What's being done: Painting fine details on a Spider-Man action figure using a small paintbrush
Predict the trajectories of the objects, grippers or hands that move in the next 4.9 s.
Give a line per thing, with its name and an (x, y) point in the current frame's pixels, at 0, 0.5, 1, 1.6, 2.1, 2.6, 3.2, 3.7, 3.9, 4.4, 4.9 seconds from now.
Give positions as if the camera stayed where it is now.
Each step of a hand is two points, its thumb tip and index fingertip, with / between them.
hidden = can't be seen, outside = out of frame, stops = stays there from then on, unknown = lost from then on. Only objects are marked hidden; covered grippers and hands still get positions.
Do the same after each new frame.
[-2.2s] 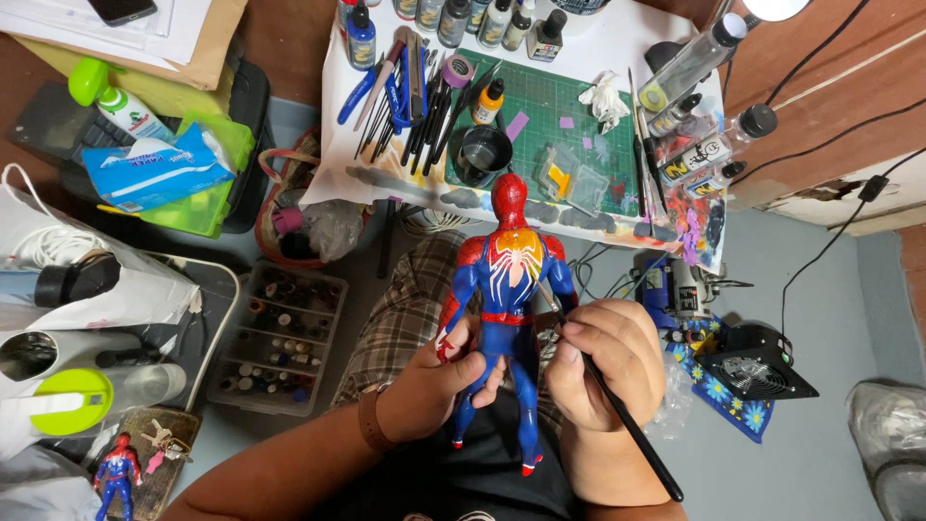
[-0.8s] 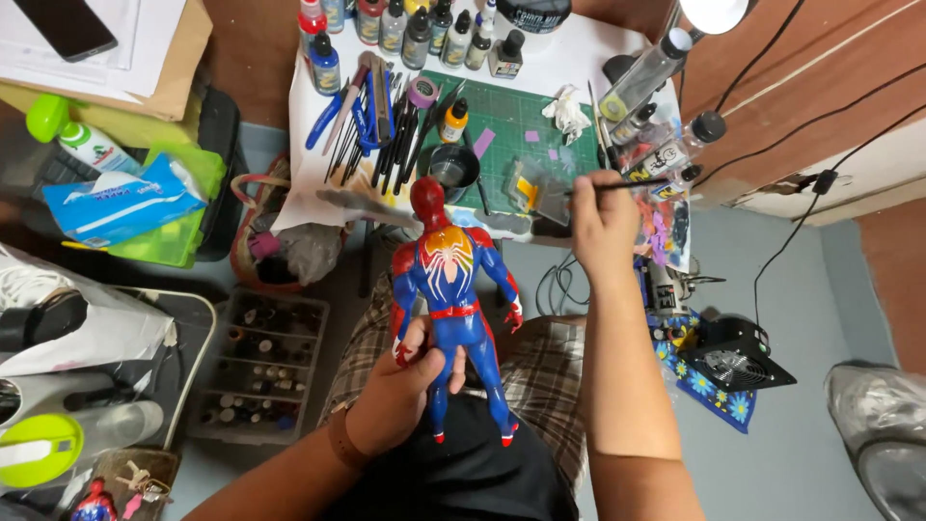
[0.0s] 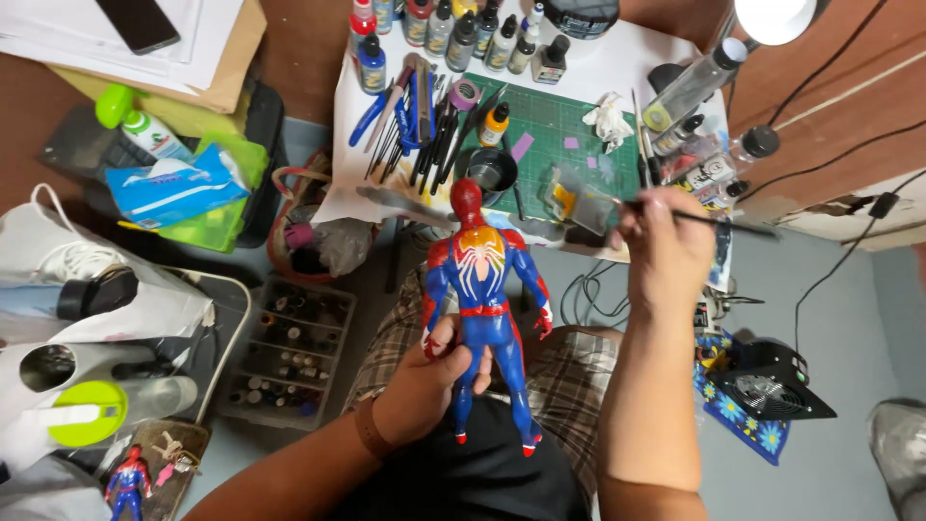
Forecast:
large Spider-Man action figure: (483, 310) (507, 329) (508, 334) stops
long black paintbrush: (687, 216) (652, 410) (625, 410) (621, 411) (621, 410) (624, 412) (625, 415) stops
left hand: (472, 353)/(449, 356) (489, 369)/(488, 367) (493, 376)/(458, 370) stops
right hand: (651, 205)/(645, 201) (598, 366)/(599, 357) (572, 362)/(579, 352) (565, 357)/(574, 347) (567, 355)/(575, 348) (567, 358)/(577, 351) stops

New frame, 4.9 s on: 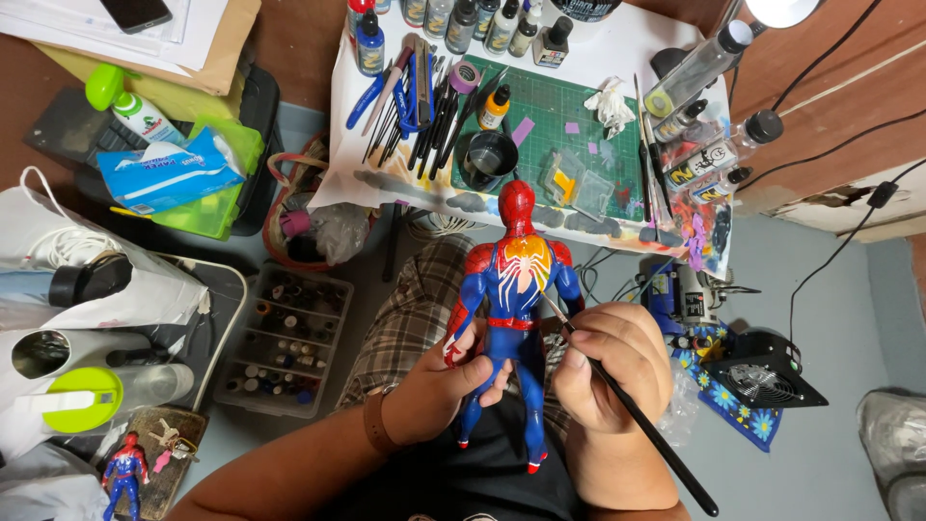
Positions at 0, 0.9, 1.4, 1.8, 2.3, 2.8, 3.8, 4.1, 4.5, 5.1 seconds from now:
long black paintbrush: (629, 405) (624, 407) (662, 409) (650, 414) (658, 414) (657, 405) (656, 403) (657, 404) (657, 405) (694, 399)
left hand: (494, 364)/(463, 358) (494, 365)/(503, 355) (495, 368)/(462, 360) (499, 371)/(506, 361) (498, 370)/(464, 363) (498, 370)/(507, 356) (500, 372)/(512, 353) (500, 372)/(511, 355) (499, 372)/(510, 356) (497, 371)/(482, 364)
right hand: (570, 347)/(582, 340) (565, 351)/(576, 344) (600, 360)/(602, 354) (590, 357)/(597, 350) (605, 364)/(608, 357) (602, 351)/(606, 347) (596, 349)/(604, 342) (601, 352)/(606, 346) (599, 350)/(604, 343) (636, 363)/(638, 352)

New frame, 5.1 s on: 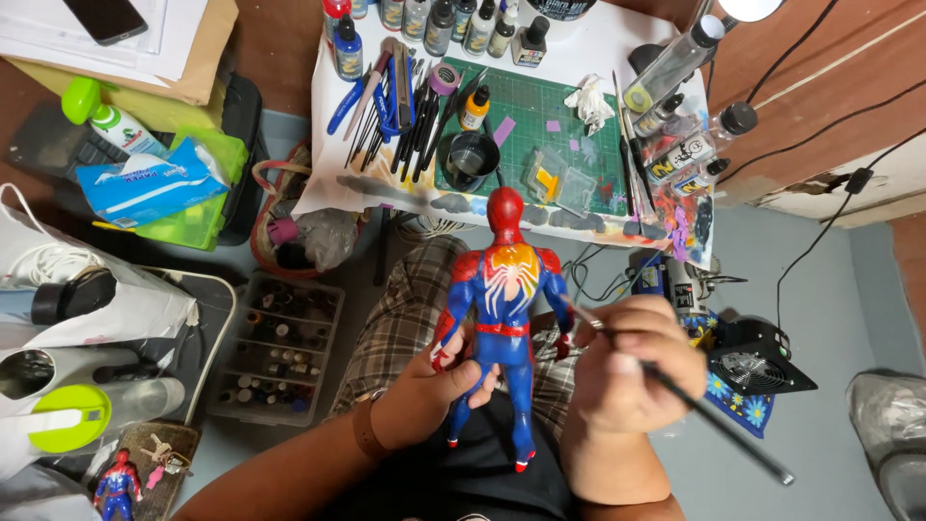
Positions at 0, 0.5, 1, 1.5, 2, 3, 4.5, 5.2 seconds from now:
large Spider-Man action figure: (501, 330) (453, 293) (459, 296) (477, 314) (482, 329) (486, 336) stops
long black paintbrush: (674, 388) (619, 162) (609, 156) (683, 314) (644, 393) (646, 411) stops
left hand: (485, 369)/(470, 363) (440, 333)/(452, 322) (443, 331)/(462, 321) (460, 346)/(427, 344) (460, 357)/(428, 353) (462, 366)/(424, 357) (467, 364)/(429, 359) (469, 361)/(451, 358)
right hand: (617, 355)/(620, 345) (589, 164)/(590, 168) (574, 167)/(576, 173) (639, 312)/(636, 290) (579, 354)/(580, 338) (576, 361)/(574, 348) stops

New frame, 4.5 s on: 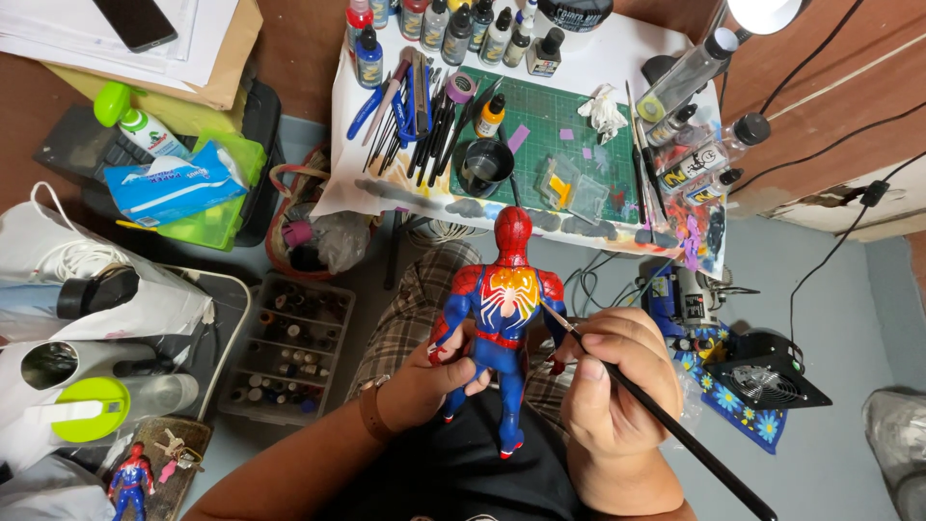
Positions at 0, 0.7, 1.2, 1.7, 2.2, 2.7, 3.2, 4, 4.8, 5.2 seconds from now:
large Spider-Man action figure: (499, 339) (499, 339) (499, 340) (500, 340) (501, 340) (499, 341) (500, 340) (465, 311) (470, 301) (472, 303)
long black paintbrush: (655, 410) (652, 412) (654, 412) (650, 414) (654, 413) (656, 413) (674, 412) (668, 203) (633, 173) (613, 162)
left hand: (478, 367)/(442, 361) (481, 364)/(463, 361) (482, 365)/(486, 353) (477, 367)/(440, 360) (476, 367)/(441, 360) (476, 369)/(441, 360) (480, 366)/(462, 361) (451, 341)/(455, 306) (455, 326)/(467, 306) (462, 316)/(455, 315)
right hand: (590, 358)/(590, 346) (588, 359)/(586, 350) (592, 360)/(590, 351) (588, 362)/(586, 353) (588, 359)/(587, 350) (594, 361)/(593, 349) (607, 363)/(605, 350) (641, 200)/(636, 197) (601, 181)/(597, 176) (587, 180)/(585, 180)

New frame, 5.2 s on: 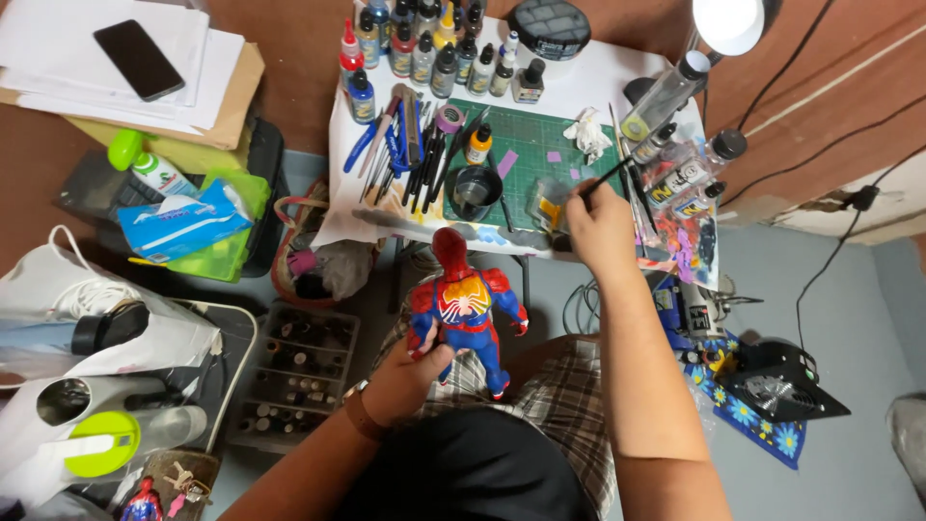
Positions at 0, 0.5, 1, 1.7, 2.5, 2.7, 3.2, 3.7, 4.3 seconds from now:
large Spider-Man action figure: (466, 324) (474, 328) (481, 333) (488, 337) (495, 327) (501, 330) (505, 341) stops
long black paintbrush: (598, 182) (692, 323) (628, 397) (626, 405) (639, 407) (636, 416) (609, 415) (601, 407) (601, 408)
left hand: (457, 337)/(450, 336) (459, 344)/(464, 335) (465, 352)/(477, 312) (469, 354)/(480, 320) (478, 354)/(494, 343) (487, 365)/(501, 356) (482, 384)/(506, 360) stops
right hand: (574, 200)/(572, 200) (636, 312)/(627, 303) (568, 363)/(565, 350) (573, 365)/(570, 352) (583, 371)/(582, 357) (583, 374)/(584, 362) (562, 360)/(566, 351) (554, 352)/(559, 344) (553, 353)/(556, 345)

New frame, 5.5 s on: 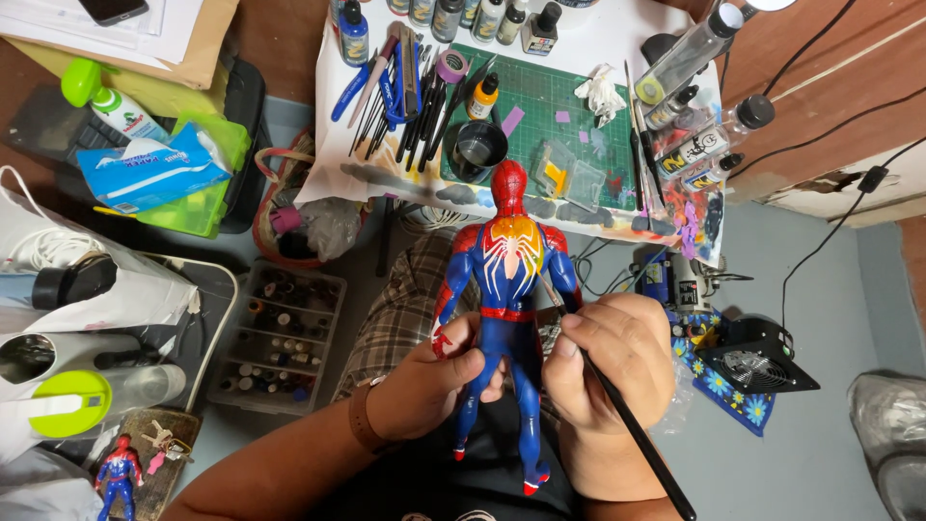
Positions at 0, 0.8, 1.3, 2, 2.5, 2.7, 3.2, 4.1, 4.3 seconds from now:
large Spider-Man action figure: (508, 314) (508, 314) (508, 315) (504, 312) (480, 285) (466, 272) (464, 269) (494, 283) (496, 286)
long black paintbrush: (616, 399) (614, 402) (612, 402) (624, 395) (691, 319) (680, 201) (614, 157) (613, 339) (596, 345)
left hand: (483, 359)/(508, 338) (481, 361)/(514, 332) (480, 361)/(513, 334) (483, 354)/(503, 339) (469, 330)/(462, 329) (457, 317)/(459, 318) (451, 312)/(448, 316) (479, 327)/(490, 329) (482, 330)/(494, 331)
right hand: (565, 338)/(568, 326) (562, 343)/(567, 330) (558, 347)/(562, 334) (571, 339)/(574, 332) (684, 310)/(666, 294) (653, 191)/(653, 186) (594, 166)/(587, 165) (581, 321)/(585, 308) (561, 317)/(569, 311)

